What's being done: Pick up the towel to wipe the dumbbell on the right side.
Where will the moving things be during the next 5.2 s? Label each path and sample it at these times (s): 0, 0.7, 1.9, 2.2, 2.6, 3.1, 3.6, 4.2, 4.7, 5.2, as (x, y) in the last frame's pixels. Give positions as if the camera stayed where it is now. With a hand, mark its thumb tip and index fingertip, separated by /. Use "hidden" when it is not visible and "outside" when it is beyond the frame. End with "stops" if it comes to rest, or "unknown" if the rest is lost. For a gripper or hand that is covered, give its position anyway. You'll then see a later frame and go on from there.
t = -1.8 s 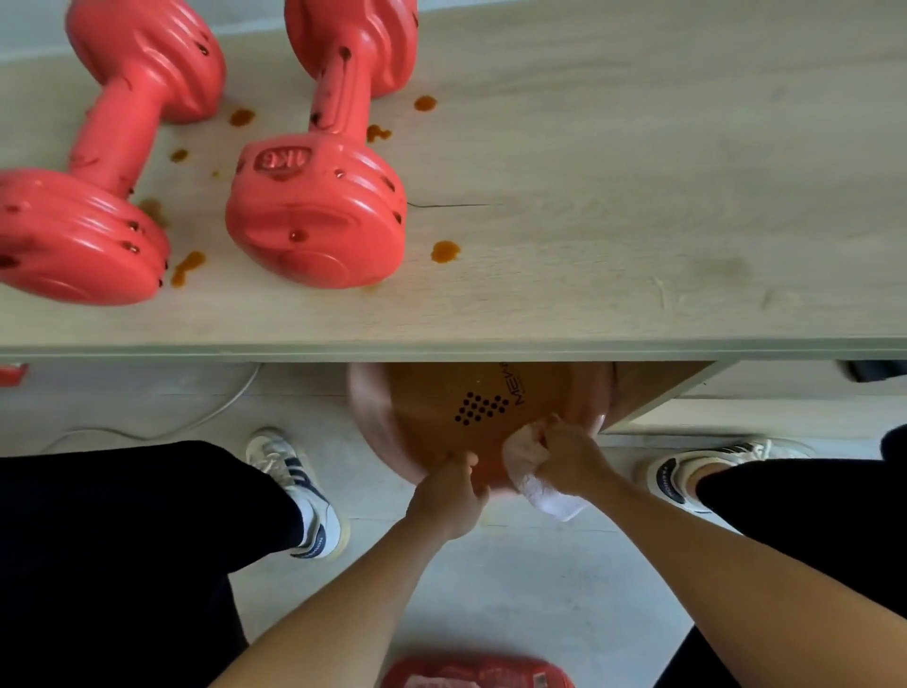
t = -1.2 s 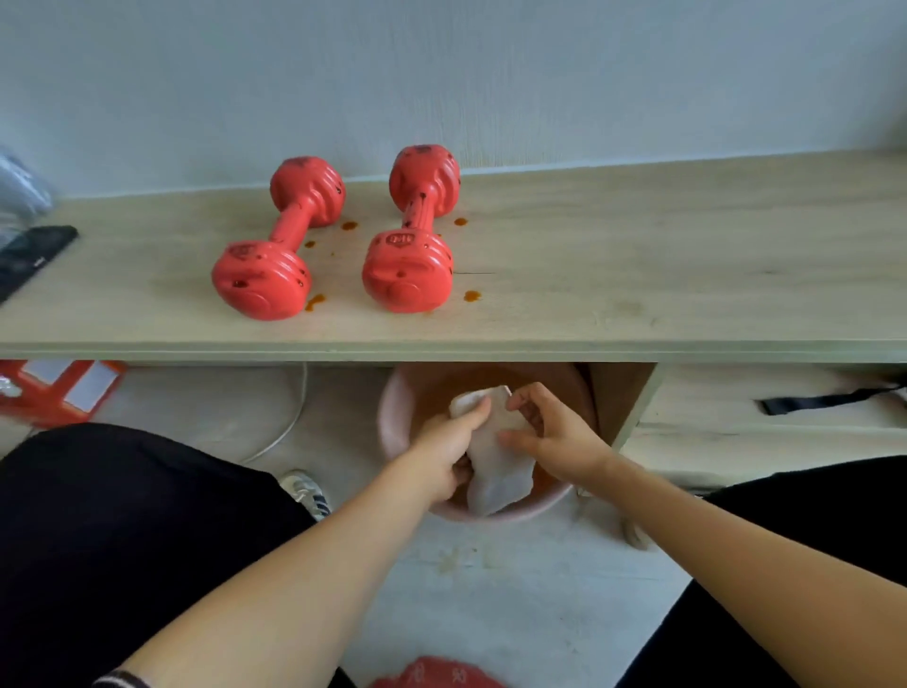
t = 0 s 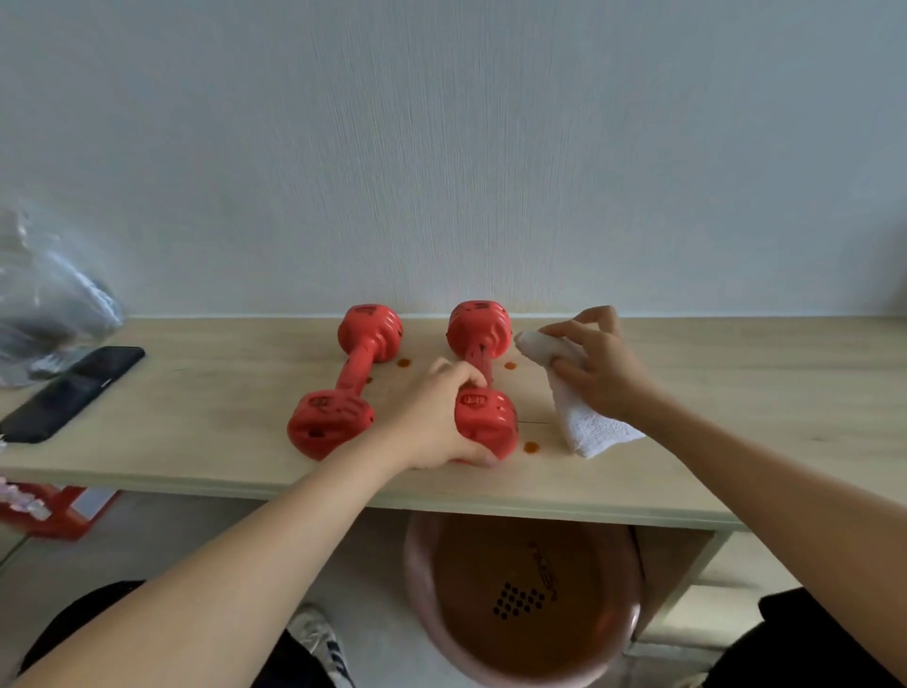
white towel: (581, 407) (522, 389) (508, 388) (515, 379) (517, 381) (552, 383) (562, 394) (534, 396) (532, 405) (533, 387)
red dumbbell: (482, 372) (479, 376) (476, 375) (477, 375) (482, 377) (510, 372) (512, 374) (490, 381) stops
left hand: (504, 465)/(490, 387) (476, 461)/(478, 386) (477, 457)/(458, 384) (480, 457)/(459, 389) (484, 457)/(463, 390) (514, 454)/(491, 389) (524, 465)/(522, 382) (504, 466)/(479, 393) stops
right hand: (559, 357)/(540, 331) (481, 340)/(460, 330) (474, 366)/(440, 367) (470, 355)/(446, 351) (471, 356)/(452, 359) (508, 341)/(483, 340) (513, 355)/(484, 356) (492, 364)/(461, 372) (494, 367)/(461, 371) (486, 345)/(462, 346)

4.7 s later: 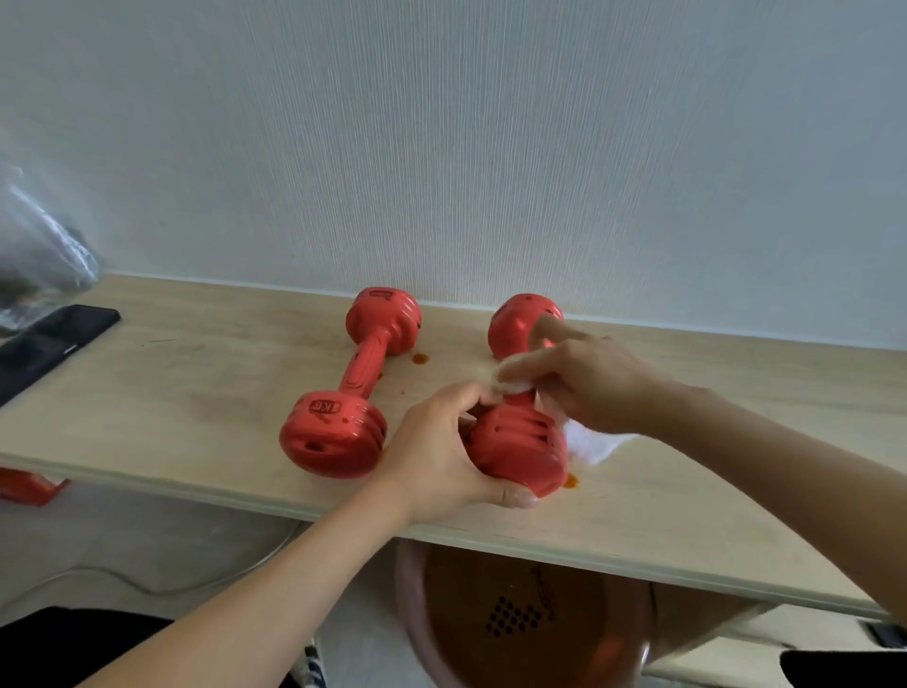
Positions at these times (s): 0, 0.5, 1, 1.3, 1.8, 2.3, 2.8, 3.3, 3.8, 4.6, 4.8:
white towel: (584, 437) (580, 411) (609, 465) (577, 414) (577, 414) (594, 458) (586, 455) (578, 409) (616, 461) (578, 411) (581, 413)
red dumbbell: (520, 390) (523, 387) (517, 386) (513, 387) (511, 390) (498, 384) (500, 384) (510, 388) (514, 389) stops
left hand: (539, 508)/(511, 415) (539, 505)/(515, 417) (526, 512)/(518, 411) (528, 509)/(513, 421) (534, 510)/(507, 426) (516, 510)/(502, 412) (514, 505)/(496, 415) (532, 500)/(507, 415) (543, 511)/(518, 414) (539, 505)/(515, 416) (535, 503)/(541, 407)
right hand: (532, 379)/(491, 379) (522, 350)/(492, 347) (525, 404)/(478, 395) (511, 349)/(486, 338) (507, 347)/(480, 340) (516, 399)/(465, 399) (516, 400)/(473, 391) (503, 343)/(478, 337) (526, 396)/(479, 392) (517, 348)/(481, 342) (522, 349)/(483, 347)

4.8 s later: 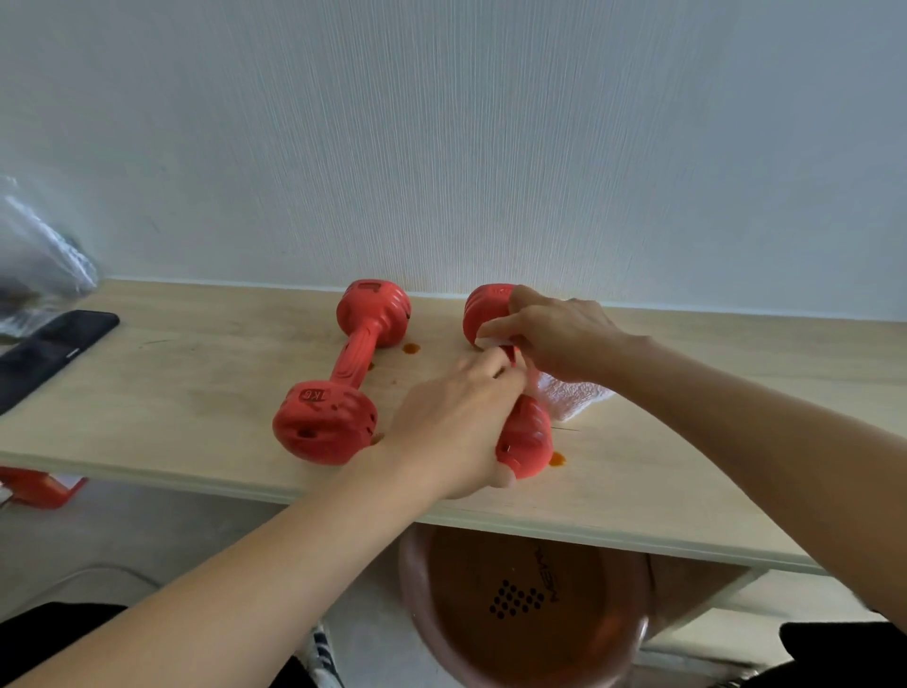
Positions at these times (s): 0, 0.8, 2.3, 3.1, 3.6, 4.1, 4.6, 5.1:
white towel: (567, 394) (557, 397) (583, 425) (668, 418) (663, 407) (688, 382) (654, 342) (603, 326)
red dumbbell: (503, 370) (488, 377) (491, 378) (528, 379) (526, 375) (520, 370) (517, 338) (511, 324)
left hand: (520, 481)/(524, 390) (517, 492)/(487, 407) (510, 496)/(493, 409) (542, 491)/(534, 399) (549, 350)/(539, 370) (542, 335)/(544, 335) (553, 285)/(538, 295) (534, 274)/(513, 270)
right hand: (508, 335)/(470, 335) (484, 339)/(457, 336) (500, 368)/(467, 354) (575, 360)/(530, 357) (595, 334)/(565, 319) (642, 306)/(602, 291) (629, 235)/(586, 232) (584, 217)/(583, 222)

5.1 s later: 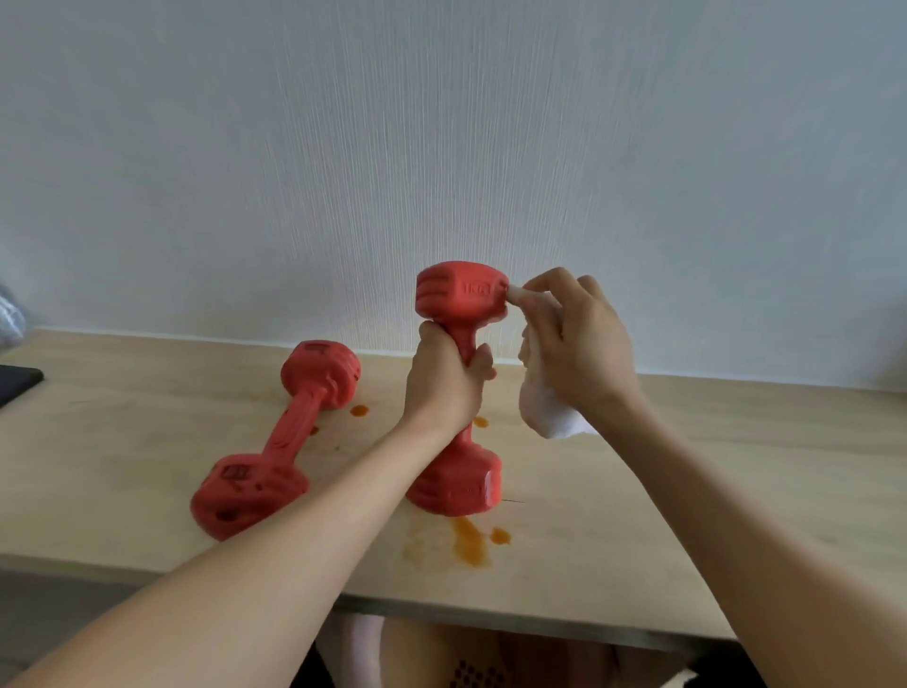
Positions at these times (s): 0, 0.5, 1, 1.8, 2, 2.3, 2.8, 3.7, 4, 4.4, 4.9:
white towel: (544, 397) (525, 396) (548, 401) (549, 404) (561, 404) (551, 401) (544, 400) (521, 401) (532, 399) (520, 402) (524, 409)
red dumbbell: (458, 390) (463, 387) (474, 388) (474, 390) (477, 392) (472, 393) (457, 392) (453, 391) stops
left hand: (480, 341)/(459, 336) (476, 344)/(452, 334) (490, 353)/(476, 340) (493, 358)/(481, 337) (499, 361)/(487, 338) (496, 362)/(482, 340) (490, 359)/(486, 345) (475, 363)/(470, 336) (476, 371)/(477, 346) (473, 364)/(472, 359) (474, 371)/(475, 369)
right hand: (523, 291)/(524, 294) (518, 284)/(513, 296) (543, 291)/(529, 306) (546, 285)/(535, 299) (564, 294)/(551, 310) (555, 288)/(551, 300) (545, 299)/(533, 312) (505, 306)/(511, 307) (533, 304)/(526, 296) (524, 301)/(517, 297) (530, 306)/(523, 302)

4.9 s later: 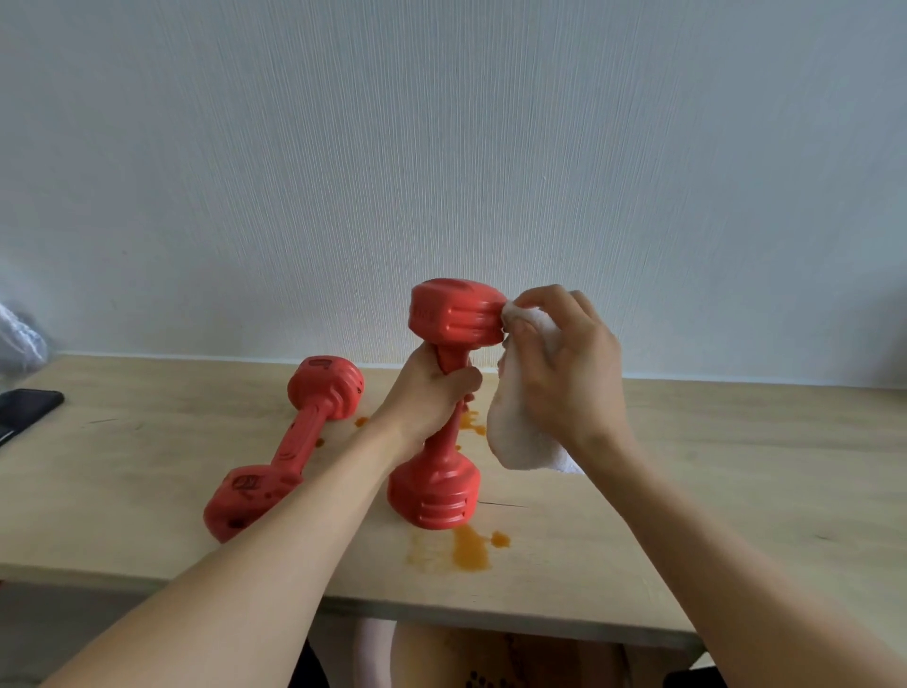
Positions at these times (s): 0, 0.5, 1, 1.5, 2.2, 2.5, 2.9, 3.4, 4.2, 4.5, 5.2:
white towel: (516, 414) (524, 407) (496, 408) (517, 416) (509, 402) (526, 408) (542, 415) (523, 428) (549, 418) (536, 413) (524, 403)
left hand: (469, 380)/(469, 377) (498, 369)/(474, 377) (470, 360)/(461, 357) (475, 367)/(469, 359) (476, 365)/(470, 360) (475, 365)/(467, 361) (483, 368)/(479, 367) (477, 361)/(468, 362) (485, 373)/(482, 375) (486, 370)/(478, 369) (477, 357)/(478, 361)
right hand: (518, 316)/(511, 312) (519, 324)/(522, 309) (483, 339)/(498, 323) (510, 342)/(522, 337) (502, 315)/(510, 309) (521, 316)/(525, 309) (531, 302)/(529, 313) (507, 318)/(501, 333) (547, 331)/(531, 342) (530, 330)/(516, 339) (539, 314)/(524, 315)

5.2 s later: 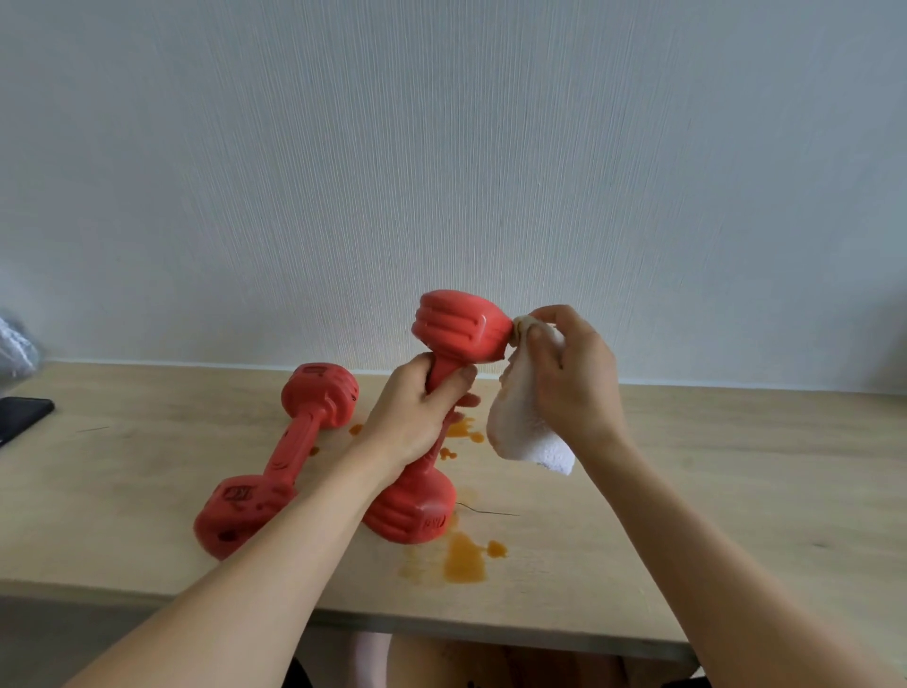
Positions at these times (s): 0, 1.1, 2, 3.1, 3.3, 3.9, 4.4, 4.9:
white towel: (520, 411) (487, 371) (514, 414) (532, 421) (543, 417) (538, 414) (529, 437) (541, 424)
left hand: (472, 365)/(474, 369) (469, 370)/(470, 386) (479, 368)/(479, 373) (470, 356)/(469, 384) (477, 366)/(474, 392) (479, 364)/(474, 390) (462, 358)/(465, 383) (475, 363)/(474, 379)
right hand: (535, 322)/(519, 323) (502, 337)/(483, 331) (527, 344)/(523, 341) (514, 324)/(505, 319) (526, 325)/(517, 325) (517, 319)/(511, 326) (504, 326)/(495, 331) (510, 329)/(507, 348)

